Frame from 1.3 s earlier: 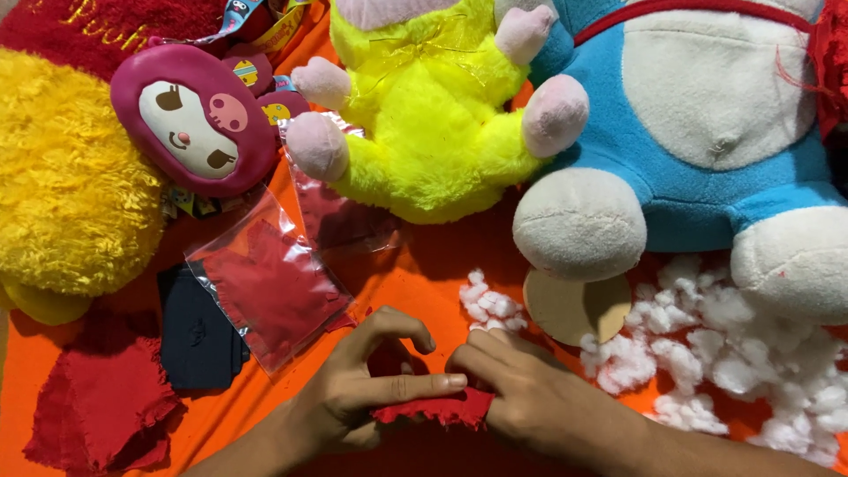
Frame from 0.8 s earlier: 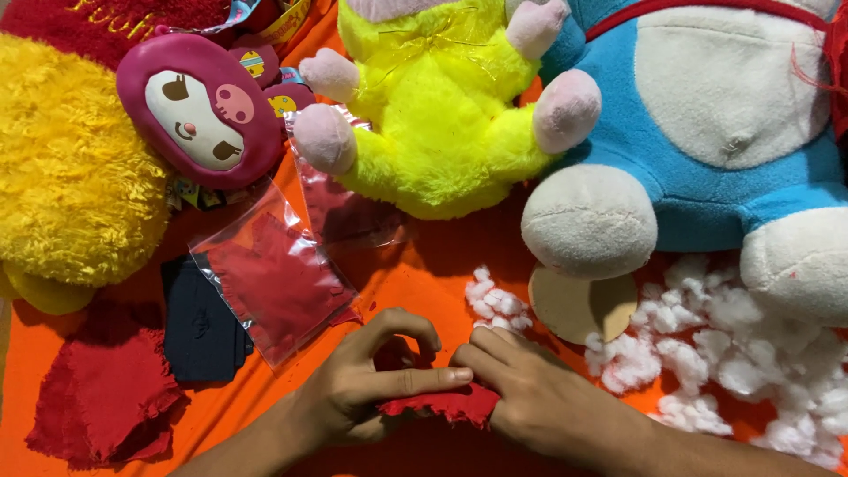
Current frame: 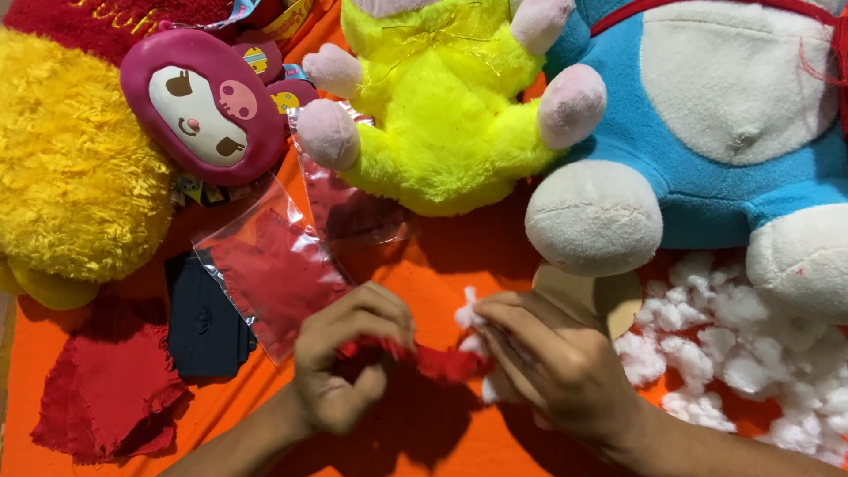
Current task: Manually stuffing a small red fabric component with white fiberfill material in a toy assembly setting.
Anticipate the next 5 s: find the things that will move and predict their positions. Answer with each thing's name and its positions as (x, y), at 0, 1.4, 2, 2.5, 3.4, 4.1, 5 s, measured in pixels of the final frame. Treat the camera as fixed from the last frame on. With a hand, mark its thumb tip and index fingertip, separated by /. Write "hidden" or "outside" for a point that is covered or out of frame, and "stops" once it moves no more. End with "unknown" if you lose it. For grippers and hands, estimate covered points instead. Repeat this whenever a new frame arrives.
red fabric pouch: (417, 358) (402, 336) (410, 340) (426, 376) (420, 398) (413, 424) (428, 421)
small clump of white fiberfill: (477, 331) (486, 352) (485, 349) (481, 363) (475, 392) (444, 403) (454, 400)
left hand: (387, 350)/(406, 352) (391, 335)/(407, 318) (396, 352)/(417, 319) (389, 368)/(450, 333) (428, 365)/(430, 358) (433, 395)/(443, 386) (437, 402)/(439, 389)
right hand: (484, 332)/(479, 311) (485, 360)/(486, 338) (480, 362)/(482, 349) (471, 392)/(469, 372) (472, 413)/(470, 380) (484, 435)/(442, 402) (498, 434)/(459, 411)

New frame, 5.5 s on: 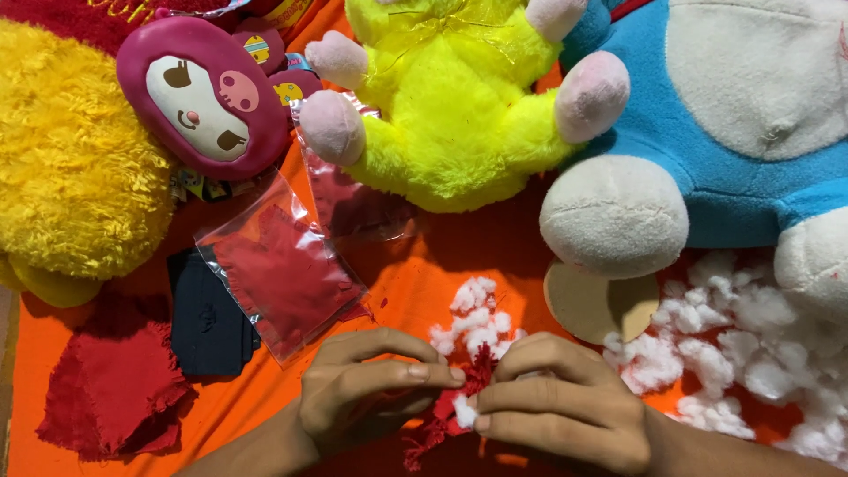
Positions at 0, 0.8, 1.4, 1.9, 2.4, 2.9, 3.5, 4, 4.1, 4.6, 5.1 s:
red fabric pouch: (445, 408) (455, 365) (445, 357) (461, 360) (475, 368) (473, 378) (467, 380) (393, 315) (402, 342) (441, 397) (445, 393)
left hand: (442, 398)/(421, 371) (439, 389)/(434, 345) (433, 369)/(401, 320) (416, 363)/(428, 325) (429, 376)/(436, 340) (443, 396)/(449, 347) (454, 400)/(444, 360) (385, 336)/(372, 292) (387, 354)/(414, 328) (422, 415)/(454, 389) (429, 410)/(453, 382)
right hand: (496, 449)/(473, 415) (499, 374)/(512, 358) (470, 408)/(465, 367) (485, 403)/(464, 372) (493, 422)/(467, 394) (482, 418)/(459, 395) (479, 422)/(466, 410) (476, 341)/(476, 306) (483, 339)/(472, 307) (470, 386)/(464, 345) (494, 373)/(476, 351)

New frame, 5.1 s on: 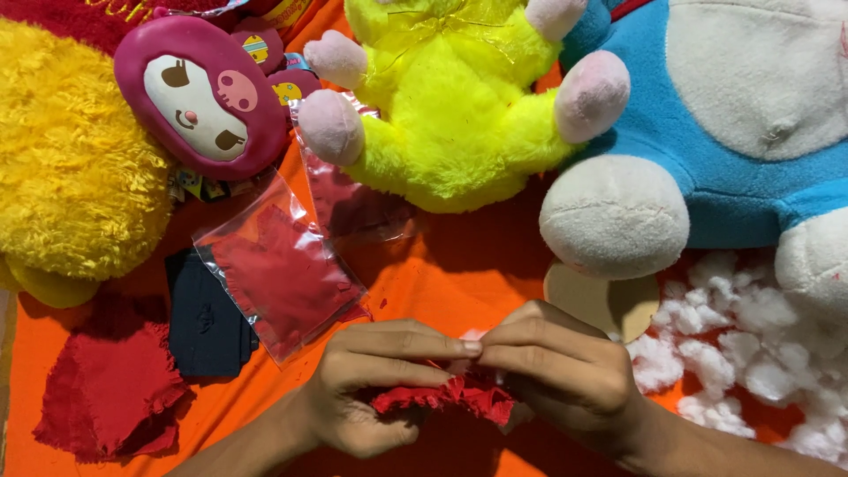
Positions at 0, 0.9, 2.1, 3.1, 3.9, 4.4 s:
red fabric pouch: (444, 396) (428, 375) (421, 380) (417, 386) (426, 378) (427, 378)
wispy clump of white fiberfill: (504, 384) (527, 385) (512, 394) (493, 384) (490, 375) (483, 378)
left hand: (429, 413)/(453, 384) (407, 403)/(426, 365) (418, 399)/(427, 375) (420, 416)/(432, 377) (422, 404)/(431, 371) (422, 415)/(431, 367)
right hand: (494, 375)/(475, 354) (561, 371)/(576, 365) (508, 391)/(499, 379) (494, 397)/(499, 383) (497, 399)/(495, 380) (498, 403)/(489, 381)

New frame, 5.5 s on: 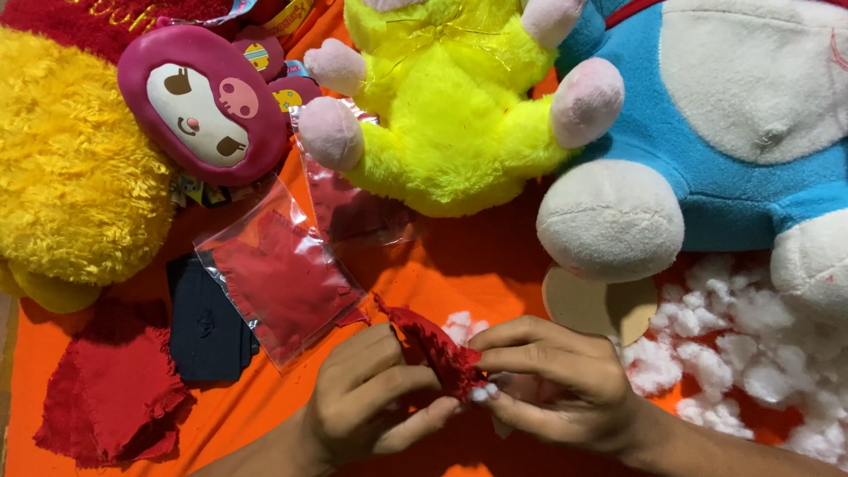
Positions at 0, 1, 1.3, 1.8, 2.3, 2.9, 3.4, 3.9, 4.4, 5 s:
red fabric pouch: (435, 350) (428, 333) (433, 355) (457, 387) (450, 400) (459, 399) (461, 384) (440, 355) (431, 358) (442, 371)
left hand: (457, 399)/(442, 376) (440, 388)/(435, 374) (451, 406)/(448, 393) (417, 414)/(457, 370) (425, 407)/(455, 385) (434, 433)/(431, 352) (430, 385)/(432, 359) (408, 353)/(411, 344) (409, 364)/(415, 345) (421, 368)/(420, 348)
right hand: (481, 393)/(474, 363) (462, 428)/(462, 381) (473, 390)/(464, 372) (495, 404)/(507, 402) (494, 406)/(497, 391) (481, 417)/(472, 392) (469, 413)/(467, 384) (484, 401)/(476, 375) (526, 375)/(514, 349) (478, 440)/(508, 359)

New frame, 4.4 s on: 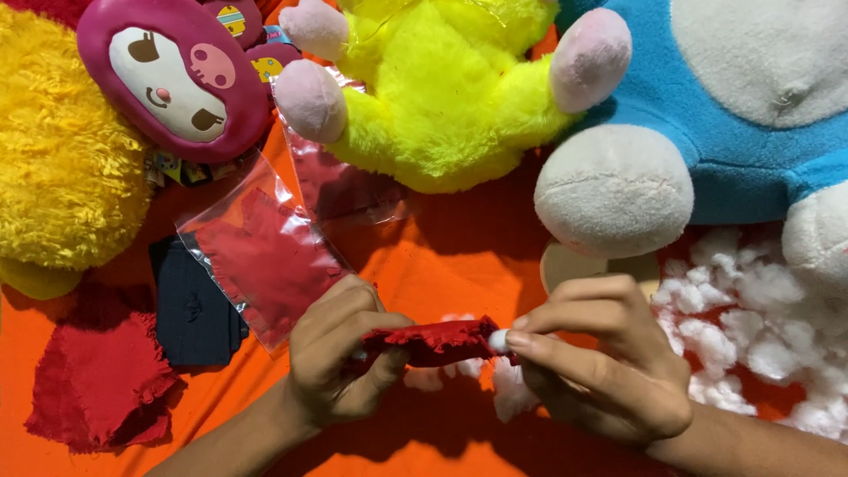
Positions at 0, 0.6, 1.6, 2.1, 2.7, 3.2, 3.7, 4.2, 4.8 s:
red fabric pouch: (427, 342) (438, 355) (460, 359) (462, 364) (467, 368) (474, 358) (449, 300) (434, 327) (435, 325)
left hand: (403, 349)/(410, 328) (416, 353)/(415, 331) (409, 358)/(445, 319) (411, 357)/(445, 319) (417, 359)/(450, 315) (418, 377)/(445, 303) (440, 365)/(438, 365) (434, 385)/(427, 354) (411, 354)/(373, 325)
right hand: (526, 359)/(513, 332) (476, 424)/(507, 342) (472, 385)/(477, 364) (473, 387)/(496, 380) (451, 412)/(447, 378) (475, 407)/(445, 358) (481, 361)/(493, 345) (478, 401)/(468, 380) (487, 394)/(473, 356)

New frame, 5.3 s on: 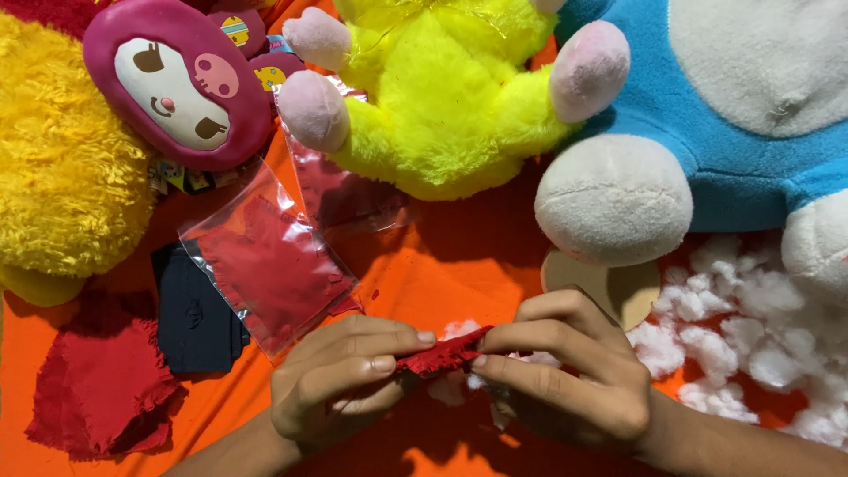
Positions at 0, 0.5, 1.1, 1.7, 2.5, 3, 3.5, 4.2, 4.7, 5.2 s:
red fabric pouch: (441, 355) (442, 353) (454, 370) (440, 366) (451, 376) (451, 367) (455, 367) (387, 304) (382, 344) (403, 349)
left hand: (409, 343)/(378, 359) (400, 357)/(376, 374) (404, 389)/(391, 388) (399, 378)/(385, 378) (442, 400)/(416, 351) (437, 382)/(418, 336) (449, 400)/(411, 334) (373, 331)/(340, 312) (429, 365)/(355, 315) (429, 366)/(371, 307)
right hand: (484, 387)/(475, 353) (500, 365)/(486, 339) (501, 348)/(481, 315) (476, 401)/(472, 357) (469, 411)/(505, 391) (475, 396)/(460, 365) (472, 394)/(457, 372) (461, 399)/(517, 306) (458, 369)/(462, 345) (507, 368)/(493, 347)

